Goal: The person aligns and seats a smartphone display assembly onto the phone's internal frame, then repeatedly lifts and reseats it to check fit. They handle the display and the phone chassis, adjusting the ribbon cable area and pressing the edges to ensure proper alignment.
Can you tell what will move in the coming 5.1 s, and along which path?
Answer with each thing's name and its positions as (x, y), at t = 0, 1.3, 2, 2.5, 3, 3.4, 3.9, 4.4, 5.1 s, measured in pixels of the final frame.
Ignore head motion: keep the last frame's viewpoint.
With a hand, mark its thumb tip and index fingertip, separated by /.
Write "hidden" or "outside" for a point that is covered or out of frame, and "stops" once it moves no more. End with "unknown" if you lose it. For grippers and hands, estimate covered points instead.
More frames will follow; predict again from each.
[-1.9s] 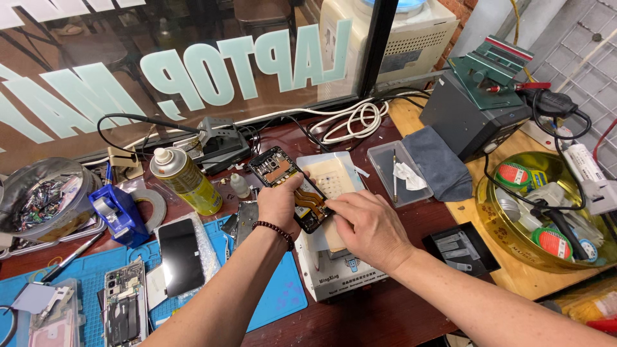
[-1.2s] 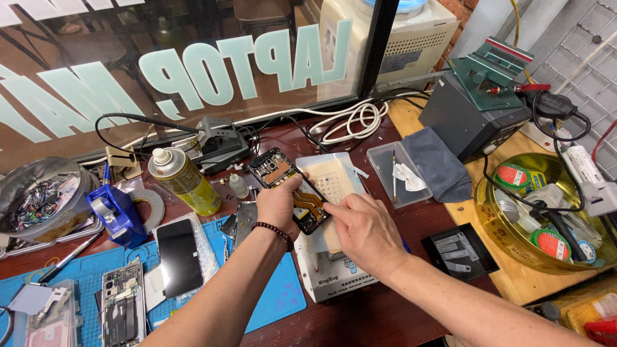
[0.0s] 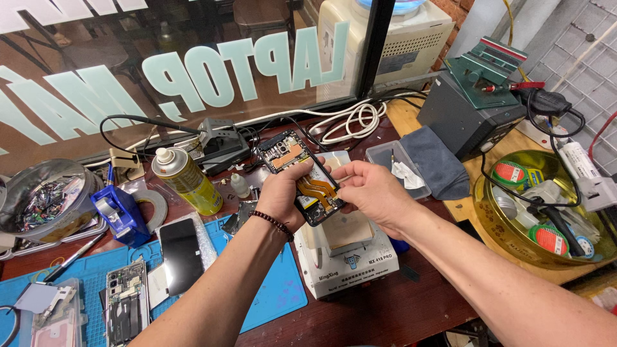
black phone chassis with orange ribbon cables: (300, 178) (301, 175) (303, 169) (306, 171) (306, 167) (306, 164) (307, 163) (306, 166) (300, 181)
left hand: (306, 160)/(320, 158) (306, 157)/(319, 155) (307, 148)/(321, 147) (304, 144)/(323, 148) (261, 130)/(317, 134) (256, 125)/(314, 133) (266, 126)/(315, 133) (303, 138)/(323, 147) (292, 170)/(294, 162)
right hand: (338, 194)/(331, 179) (343, 186)/(335, 181) (354, 177)/(343, 174) (361, 174)/(348, 174) (361, 174)/(347, 173) (357, 176)/(347, 172) (352, 179)/(346, 170) (346, 189)/(341, 173) (344, 181)/(339, 178)

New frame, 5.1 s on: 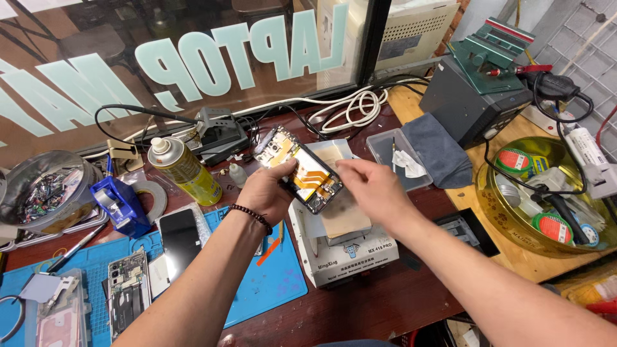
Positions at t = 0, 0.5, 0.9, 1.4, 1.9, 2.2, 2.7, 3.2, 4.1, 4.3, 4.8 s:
black phone chassis with orange ribbon cables: (299, 171) (311, 162) (326, 161) (327, 152) (333, 158) (331, 157) (334, 160) (332, 162) (327, 155) (316, 166) (302, 154)
black display panel with silver back: hidden (322, 162) (335, 159) (334, 149) (339, 141) (350, 139) (348, 157) (348, 158) (359, 162) (380, 154) (384, 165)
left hand: (291, 159)/(293, 151) (320, 139)/(317, 139) (332, 138)/(329, 141) (322, 123)/(329, 133) (320, 120)/(335, 142) (321, 119)/(331, 138) (338, 125)/(338, 147) (341, 126)/(334, 147) (333, 122)/(313, 131) (295, 146)/(291, 138) (302, 120)/(340, 121)
right hand: (343, 170)/(339, 167) (330, 161)/(312, 166) (334, 161)/(319, 162) (345, 141)/(330, 142) (351, 136)/(340, 131) (353, 127)/(346, 130) (354, 142)/(340, 163) (353, 144)/(337, 162) (370, 146)/(343, 159) (399, 138)/(360, 139) (400, 146)/(363, 150)

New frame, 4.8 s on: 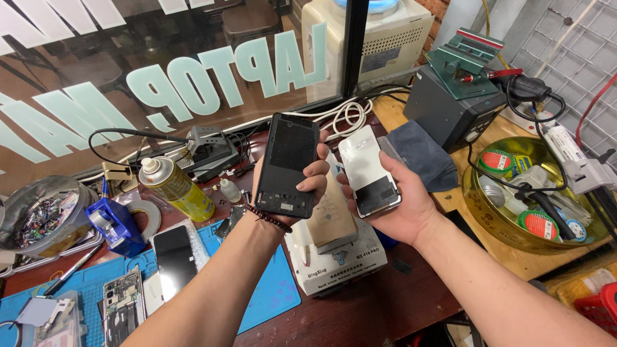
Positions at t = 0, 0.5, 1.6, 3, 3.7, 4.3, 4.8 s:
black phone chassis with orange ribbon cables: (288, 166) (290, 167) (288, 166) (308, 178) (309, 189) stops
black display panel with silver back: (369, 173) (368, 173) (364, 157) (360, 167) (347, 172) (337, 176) (338, 180)
left hand: (287, 134)/(322, 132) (286, 133)/(331, 127) (285, 134)/(325, 132) (295, 159)/(293, 157) (300, 173)/(291, 174) (323, 215)/(318, 208) (330, 227)/(330, 215)
right hand: (383, 153)/(348, 159) (381, 153)/(347, 161) (377, 138)/(344, 145) (373, 147)/(341, 156) (343, 174)/(360, 149) (335, 180)/(347, 153) (338, 184)/(350, 158)

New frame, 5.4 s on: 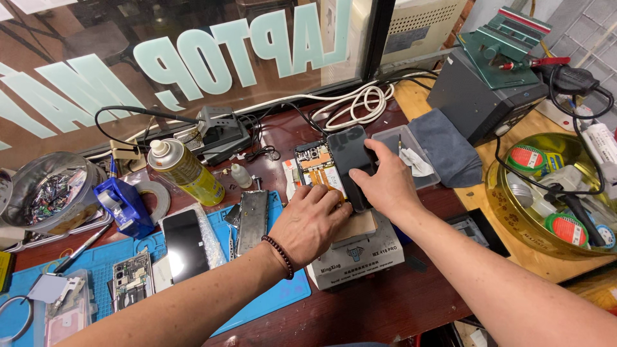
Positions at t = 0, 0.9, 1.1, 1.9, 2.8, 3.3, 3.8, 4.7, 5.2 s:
right hand: (353, 173)/(368, 142) (357, 172)/(373, 142) (356, 173)/(372, 143) (354, 173)/(368, 142) (360, 168)/(358, 163) stops

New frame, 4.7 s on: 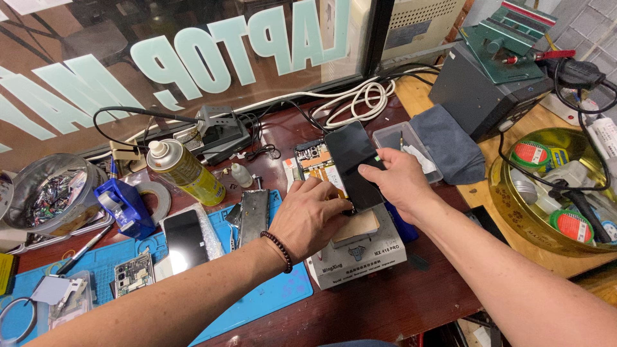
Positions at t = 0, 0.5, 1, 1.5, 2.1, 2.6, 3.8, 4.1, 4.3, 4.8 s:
right hand: (361, 168)/(358, 162) (360, 167)/(358, 162) (359, 167)/(359, 163) (359, 169)/(361, 164) (359, 167)/(366, 166) (361, 158)/(367, 151) (360, 164)/(363, 157) (360, 164)/(365, 159) (360, 163)/(366, 154) (360, 165)/(367, 162)

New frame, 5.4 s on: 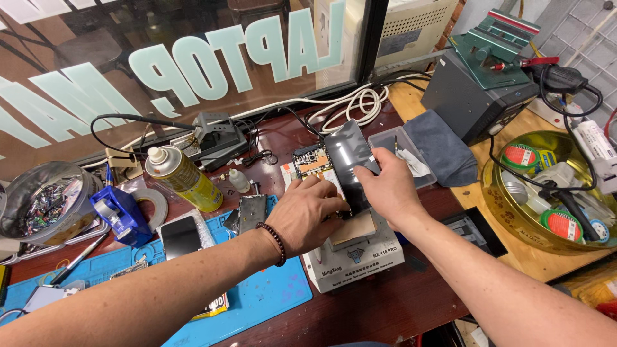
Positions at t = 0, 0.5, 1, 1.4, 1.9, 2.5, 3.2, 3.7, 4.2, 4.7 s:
black phone chassis with orange ribbon cables: (319, 174) (320, 175) (318, 178) (317, 175) (318, 177) (318, 178) (319, 177) (324, 185) (330, 186) (329, 180)
black display panel with silver back: (353, 167) (350, 165) (350, 166) (351, 166) (351, 167) (353, 169) (355, 167) (356, 171) (355, 173) (355, 180)
left hand: (338, 226)/(345, 211) (336, 224)/(345, 211) (337, 226)/(344, 211) (336, 226)/(342, 210) (338, 225)/(346, 210) (337, 225)/(347, 210) (337, 223)/(344, 205) (332, 196)/(326, 182) (331, 182)/(326, 175) (330, 184)/(325, 169)
right hand: (356, 170)/(359, 166) (354, 169)/(356, 164) (355, 171)/(360, 167) (354, 168)/(363, 166) (355, 170)/(360, 164) (355, 171)/(360, 167) (357, 169)/(362, 166) (358, 172)/(360, 170) (357, 175)/(359, 174) (333, 164)/(373, 128)

